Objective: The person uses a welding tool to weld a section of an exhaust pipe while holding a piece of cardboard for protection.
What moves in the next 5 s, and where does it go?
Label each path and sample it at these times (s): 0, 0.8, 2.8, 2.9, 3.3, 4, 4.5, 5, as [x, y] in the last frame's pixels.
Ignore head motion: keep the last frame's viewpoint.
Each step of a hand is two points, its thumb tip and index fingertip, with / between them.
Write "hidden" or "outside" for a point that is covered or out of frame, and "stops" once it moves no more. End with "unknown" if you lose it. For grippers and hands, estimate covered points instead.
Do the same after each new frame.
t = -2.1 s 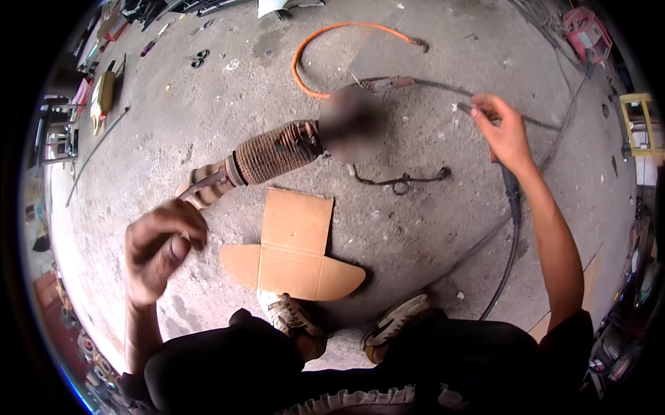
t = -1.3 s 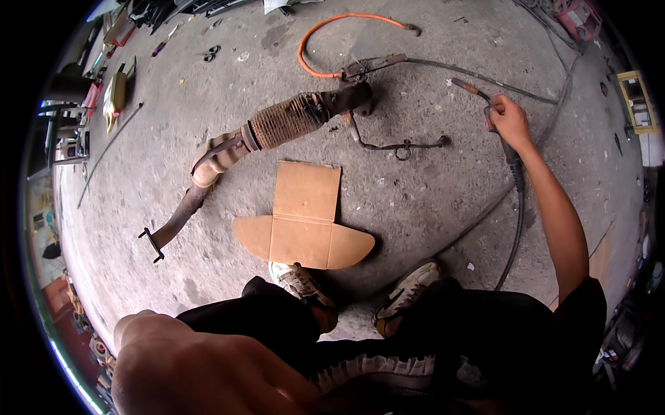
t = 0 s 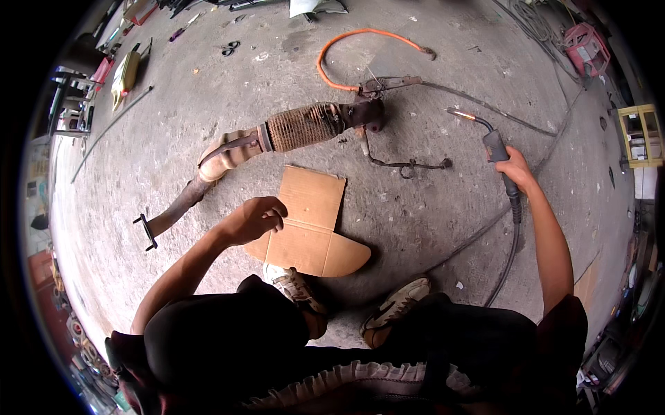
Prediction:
brown cardboard piece: [306, 226] [323, 253] [263, 142] [275, 142] [282, 145] [236, 134] [184, 114] [237, 126]
welding torch with copper nozzle: [497, 148] [434, 159] [411, 150] stops
left hand: [281, 222]/[282, 217] [295, 254]/[290, 242] [225, 172]/[237, 175] [234, 172]/[246, 173] [244, 171]/[255, 172] [208, 164]/[219, 168] [153, 159]/[161, 146] [195, 161]/[205, 157]
right hand: [499, 166]/[496, 156] [432, 187]/[432, 181] [416, 173]/[424, 170] stops

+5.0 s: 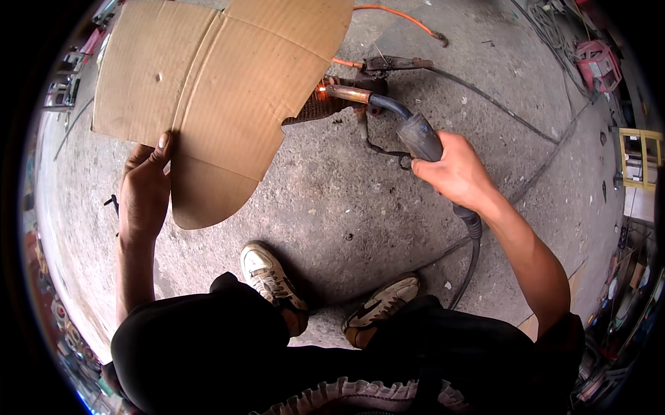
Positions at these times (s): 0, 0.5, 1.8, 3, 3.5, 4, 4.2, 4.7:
brown cardboard piece: [213, 95] [209, 94] [208, 84] [202, 92] [194, 91] [197, 93] [198, 100] [208, 83]
welding torch with copper nozzle: [420, 138] [423, 138] [482, 144] stops
rusty exhaust pipe with braided flex section: [298, 112] [298, 112] [298, 112] [281, 119] [281, 109] [275, 119] [276, 127] [277, 119]
metal ground clamp: [396, 64] [396, 64] [396, 64] [399, 65] [402, 51] [391, 51] [386, 52] [390, 46]
left hand: [159, 138]/[171, 133] [163, 136]/[178, 135] [169, 118]/[178, 111] [169, 128]/[173, 118] [164, 128]/[172, 120] [164, 132]/[168, 121] [164, 137]/[169, 127] [172, 112]/[181, 111]
right hand: [421, 164]/[432, 164] [420, 165]/[432, 163] [477, 130]/[485, 118] [418, 92]/[419, 69] [426, 77]/[425, 63] [425, 80]/[419, 72] [423, 82]/[416, 72] [418, 77]/[414, 72]

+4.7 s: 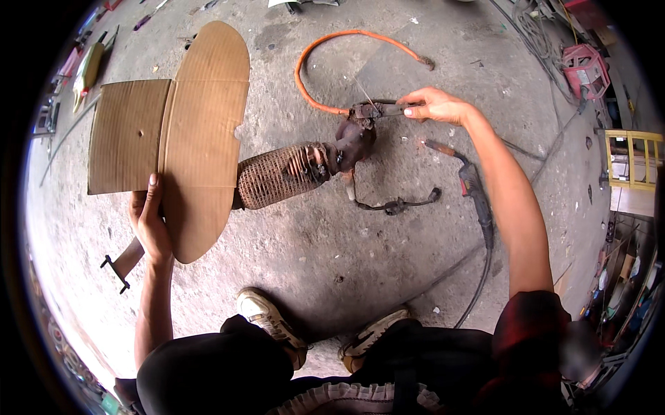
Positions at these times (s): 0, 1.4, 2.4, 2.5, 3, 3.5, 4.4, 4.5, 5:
brown cardboard piece: [182, 140] [167, 146] [189, 180] [188, 178] [178, 99] [142, 116] [159, 94] [166, 84] [131, 119]
welding torch with copper nozzle: [470, 178] [470, 178] [470, 179] [470, 178] [468, 178] [472, 184] [440, 222] [440, 217] [415, 194]
rusty exhaust pipe with braided flex section: [260, 179] [259, 184] [276, 219] [276, 219] [252, 152] stops
left hand: [150, 178]/[158, 173] [146, 185]/[152, 175] [172, 225]/[178, 218] [172, 221]/[179, 220] [156, 113]/[158, 114] [117, 154]/[128, 142] [134, 110]/[151, 98] [143, 87]/[162, 79] [109, 144]/[114, 128]
right hand: [403, 113]/[399, 105] [465, 186]/[475, 175] [464, 188]/[474, 177] [464, 188]/[474, 176] [464, 192]/[476, 179] [465, 196]/[470, 184] [431, 248]/[434, 240] [428, 249]/[433, 243] [413, 221]/[419, 204]

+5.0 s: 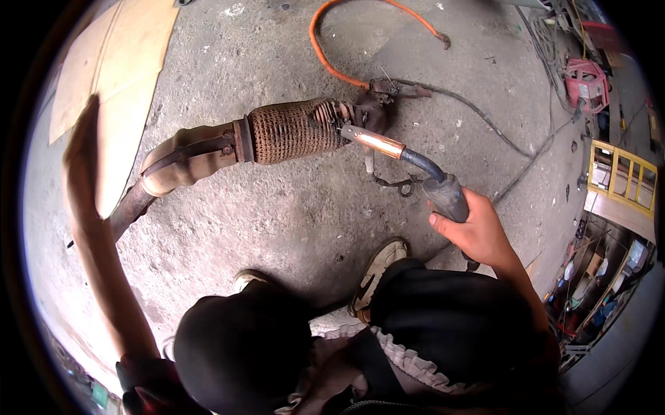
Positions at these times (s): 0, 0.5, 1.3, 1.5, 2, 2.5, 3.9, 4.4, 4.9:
brown cardboard piece: [116, 88] [95, 168] [100, 168] [114, 159] [197, 156] [288, 163] [249, 166] [279, 167] [248, 164]
welding torch with copper nozzle: [445, 197] [446, 188] [432, 179] [435, 181] [436, 183] [435, 183] [433, 179] [432, 178] [439, 176]
left hand: [88, 123]/[95, 100] [89, 255]/[79, 224] [100, 236]/[94, 216] [108, 223]/[105, 204] [138, 215]/[143, 201] [241, 216]/[242, 197] [209, 227]/[215, 204] [243, 228]/[245, 214] [213, 232]/[217, 212]
right hand: [436, 219]/[439, 201] [433, 205]/[431, 191] [425, 198]/[422, 183] [427, 199]/[425, 184] [427, 201]/[424, 187] [425, 201]/[424, 192] [422, 201]/[421, 190] [421, 200]/[420, 190] [428, 199]/[424, 187]

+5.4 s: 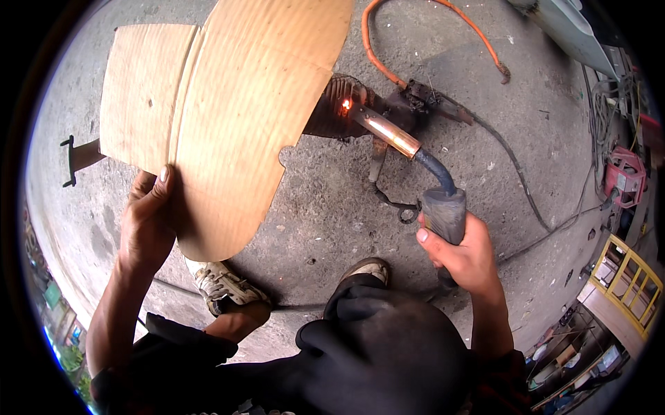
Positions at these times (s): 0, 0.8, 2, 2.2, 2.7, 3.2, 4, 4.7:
brown cardboard piece: [218, 114] [251, 126] [195, 121] [202, 120] [210, 121] [273, 130] [229, 128] [270, 129]
left hand: [167, 167]/[176, 159] [189, 180]/[202, 165] [148, 180]/[159, 164] [154, 178]/[166, 159] [159, 178]/[174, 161] [214, 187]/[224, 178] [186, 185]/[195, 172] [217, 191]/[223, 185]

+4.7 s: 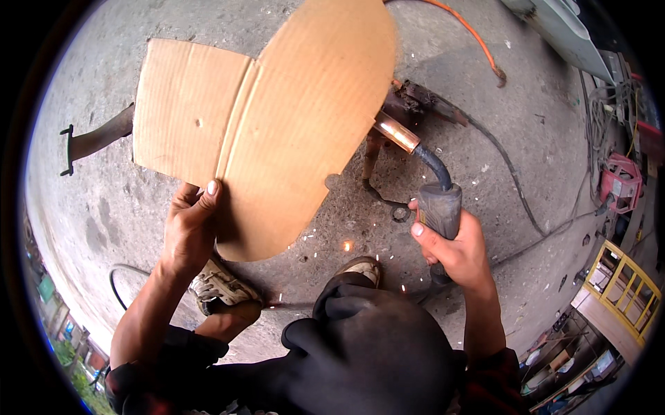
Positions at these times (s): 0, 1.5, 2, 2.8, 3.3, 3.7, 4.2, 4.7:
brown cardboard piece: [265, 124] [229, 123] [232, 128] [216, 125] [221, 125] [256, 124] [233, 116] [198, 94]
left hand: [211, 184]/[217, 179] [187, 178]/[195, 166] [190, 182]/[196, 175] [178, 179]/[185, 164] [183, 180]/[189, 169] [203, 182]/[210, 176] [186, 176]/[195, 164] [161, 167]/[175, 156]
right hand: [418, 228]/[417, 217] [417, 228]/[417, 216] [414, 229]/[417, 219] [417, 228]/[417, 218] [414, 226]/[416, 217] [413, 225]/[415, 216] [419, 222]/[420, 214] [422, 218]/[427, 225]

